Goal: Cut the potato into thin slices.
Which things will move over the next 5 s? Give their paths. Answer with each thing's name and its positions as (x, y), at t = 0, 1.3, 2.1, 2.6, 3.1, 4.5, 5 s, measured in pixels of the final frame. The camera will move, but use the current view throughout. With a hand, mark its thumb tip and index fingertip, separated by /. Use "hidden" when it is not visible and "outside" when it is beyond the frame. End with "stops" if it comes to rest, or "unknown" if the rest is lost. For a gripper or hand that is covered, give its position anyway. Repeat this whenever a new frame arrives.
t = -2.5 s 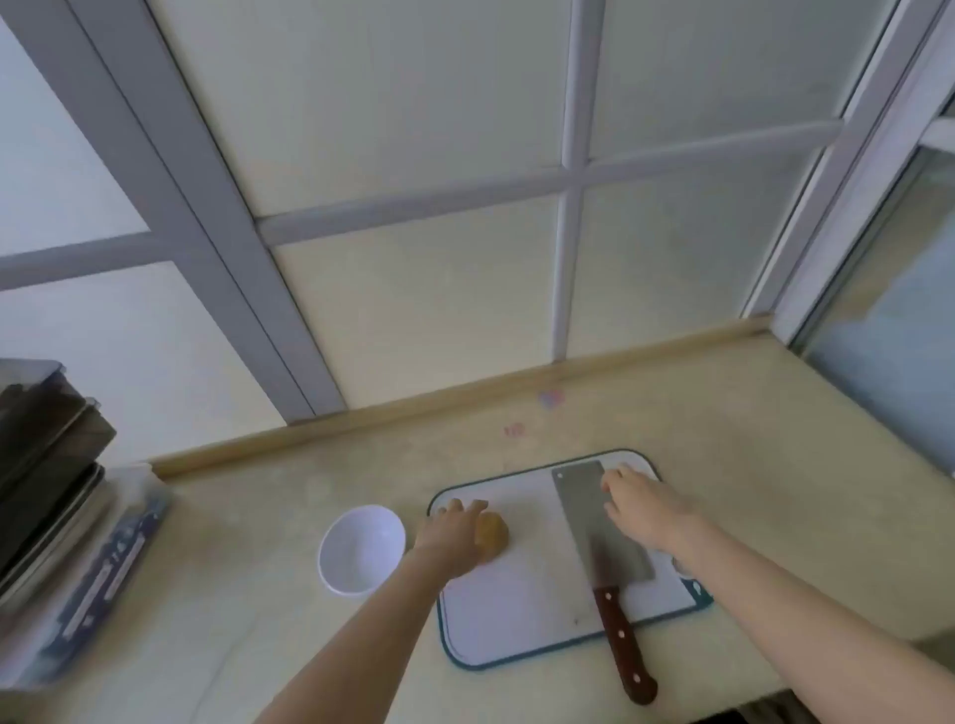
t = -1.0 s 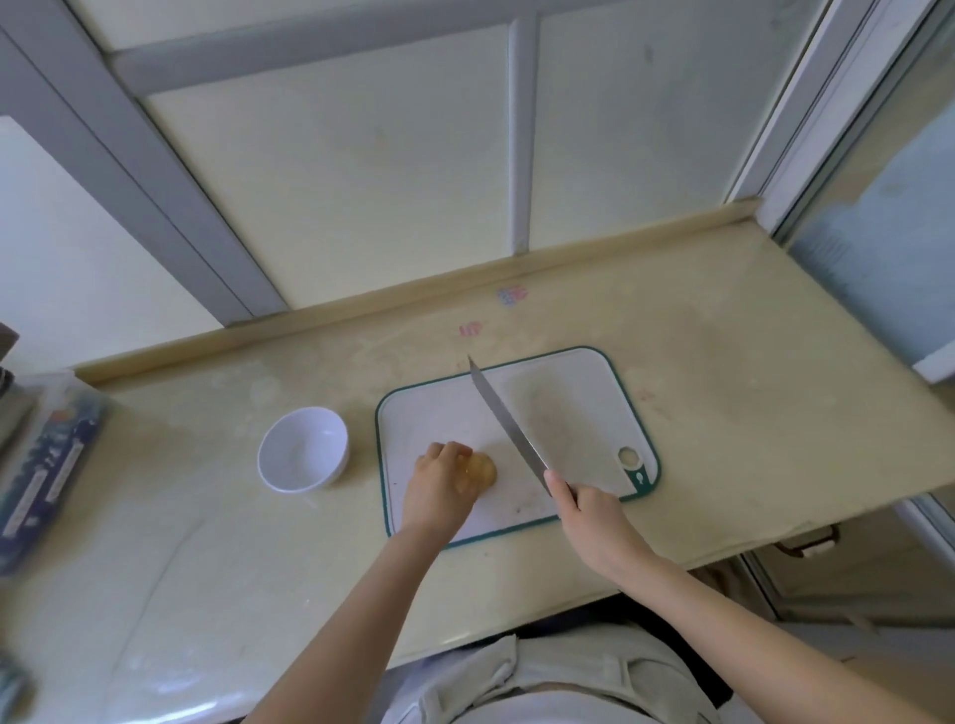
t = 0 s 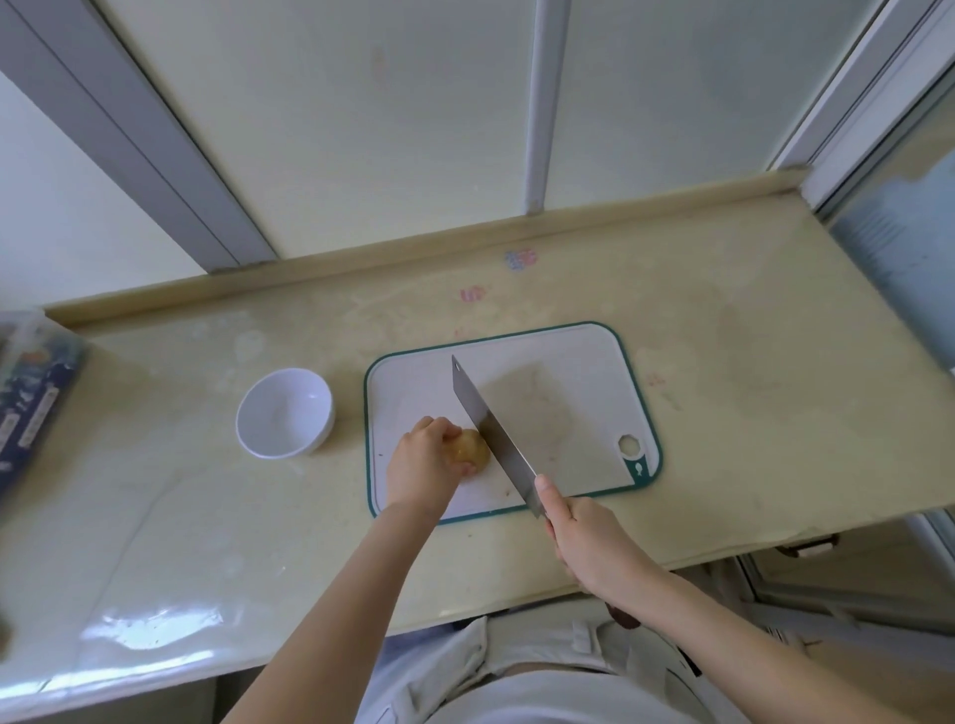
cleaver with wooden handle: (507, 452) (483, 433) (489, 446) (482, 435) (518, 424) (512, 430) (556, 478)
potato: (464, 449) (466, 453) (463, 449) (462, 452) (490, 447) stops
left hand: (473, 458)/(458, 428) (473, 467)/(457, 438) (472, 462)/(455, 432) (470, 463)/(452, 436) (503, 461)/(485, 432) stops
right hand: (536, 471)/(562, 540) (496, 430)/(516, 493) (510, 449)/(530, 506) (508, 447)/(528, 503) (542, 436)/(564, 491) (527, 434)/(548, 495) (576, 481)/(608, 542)

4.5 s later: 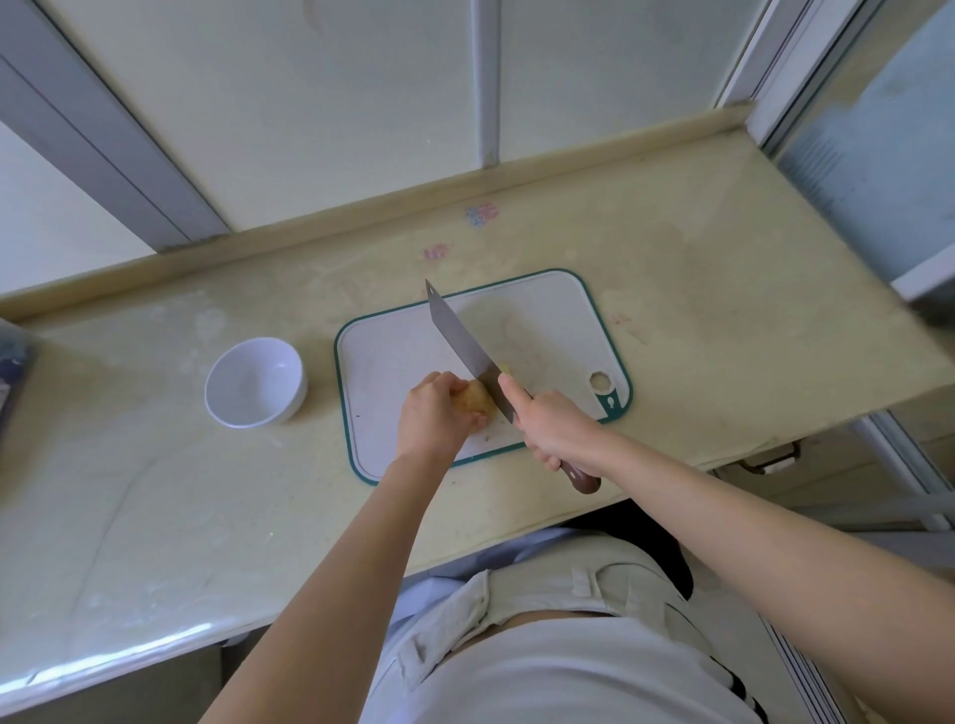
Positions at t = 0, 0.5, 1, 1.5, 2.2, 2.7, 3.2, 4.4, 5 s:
cleaver with wooden handle: (483, 369) (530, 408) (498, 385) (483, 379) (505, 370) (527, 400) (512, 382) (495, 382) (514, 362)
right hand: (500, 372)/(524, 428) (550, 410)/(584, 461) (517, 394)/(544, 441) (509, 391)/(540, 436) (530, 378)/(561, 428) (548, 406)/(584, 457) (527, 374)/(553, 431) (516, 394)/(543, 447) (533, 364)/(561, 408)

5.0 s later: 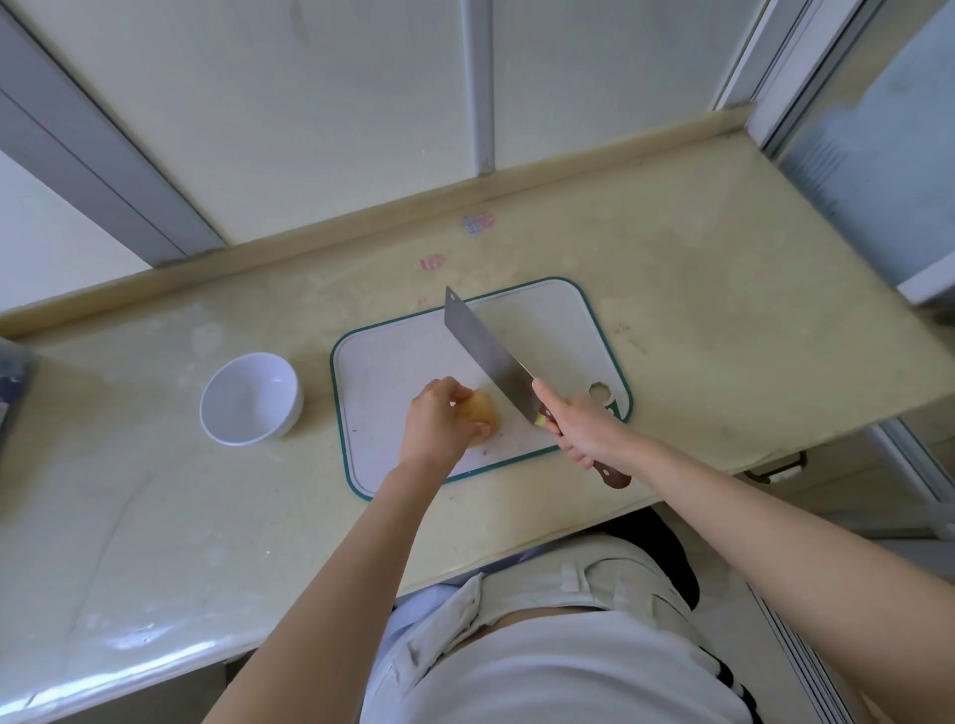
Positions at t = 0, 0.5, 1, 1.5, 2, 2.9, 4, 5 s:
cleaver with wooden handle: (510, 376) (505, 374) (516, 404) (523, 414) (489, 380) (517, 418) (530, 429) (480, 384)
right hand: (529, 377)/(559, 422) (530, 380)/(556, 433) (541, 409)/(574, 463) (544, 415)/(578, 474) (507, 373)/(532, 433) (530, 414)/(561, 476) (558, 437)/(599, 488) (508, 399)/(534, 447)

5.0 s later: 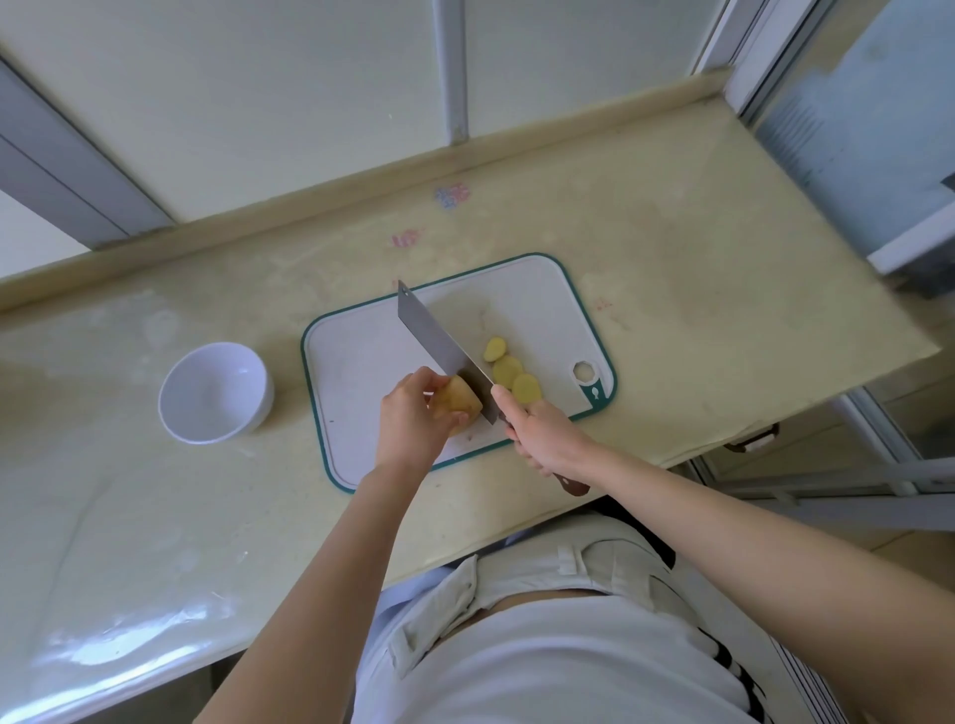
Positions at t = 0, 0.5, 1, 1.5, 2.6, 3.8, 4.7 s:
cleaver with wooden handle: (463, 369) (493, 349) (477, 376) (493, 360) (486, 386) (492, 389) (471, 382)
right hand: (492, 383)/(521, 431) (518, 355)/(544, 406) (502, 379)/(534, 426) (514, 366)/(544, 415) (513, 393)/(550, 450) (511, 384)/(545, 446) (493, 391)/(521, 443)

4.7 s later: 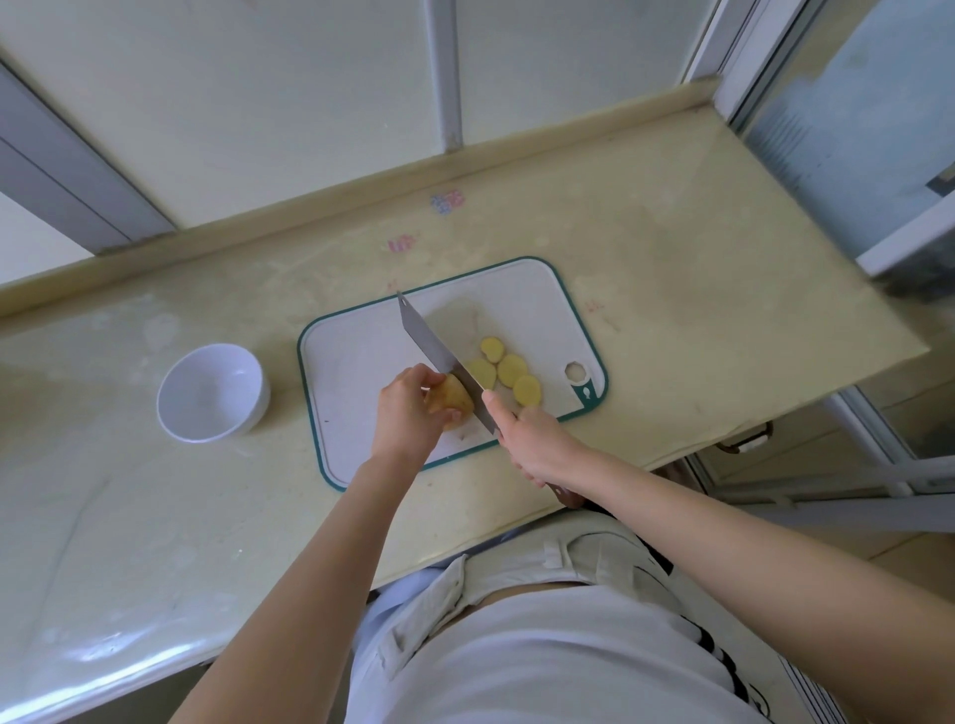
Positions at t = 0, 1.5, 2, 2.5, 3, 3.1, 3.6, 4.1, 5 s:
cleaver with wooden handle: (463, 381) (468, 373) (477, 381) (446, 363) (477, 387) (492, 401) (468, 384) (445, 372) (463, 353)
right hand: (484, 390)/(511, 440) (496, 393)/(541, 431) (498, 391)/(538, 436) (465, 363)/(500, 415) (493, 393)/(534, 444) (511, 408)/(553, 456) (481, 386)/(517, 438) (470, 387)/(502, 436) (490, 355)/(521, 409)

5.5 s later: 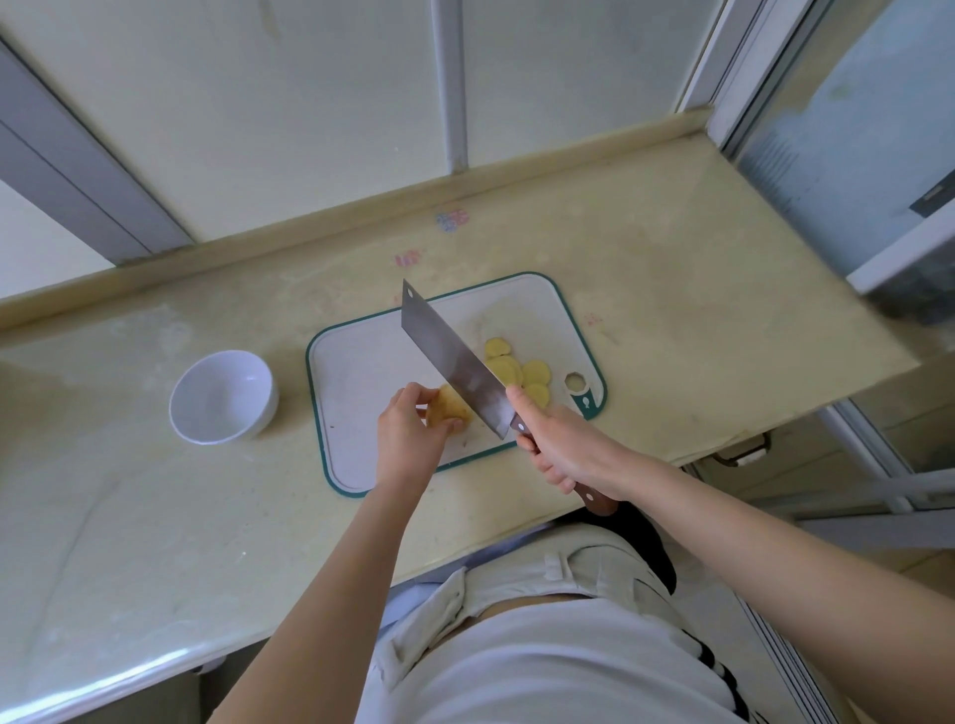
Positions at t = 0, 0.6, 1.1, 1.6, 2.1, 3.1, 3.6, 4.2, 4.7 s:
cleaver with wooden handle: (475, 381) (471, 381) (451, 364) (479, 392) (454, 380) (481, 413) (450, 393) (482, 368) (477, 359)
right hand: (504, 383)/(534, 438) (493, 377)/(520, 433) (469, 358)/(499, 411) (503, 385)/(537, 440) (474, 374)/(503, 429) (501, 409)/(537, 463) (477, 406)/(508, 454) (506, 371)/(532, 418) (500, 377)/(533, 420)

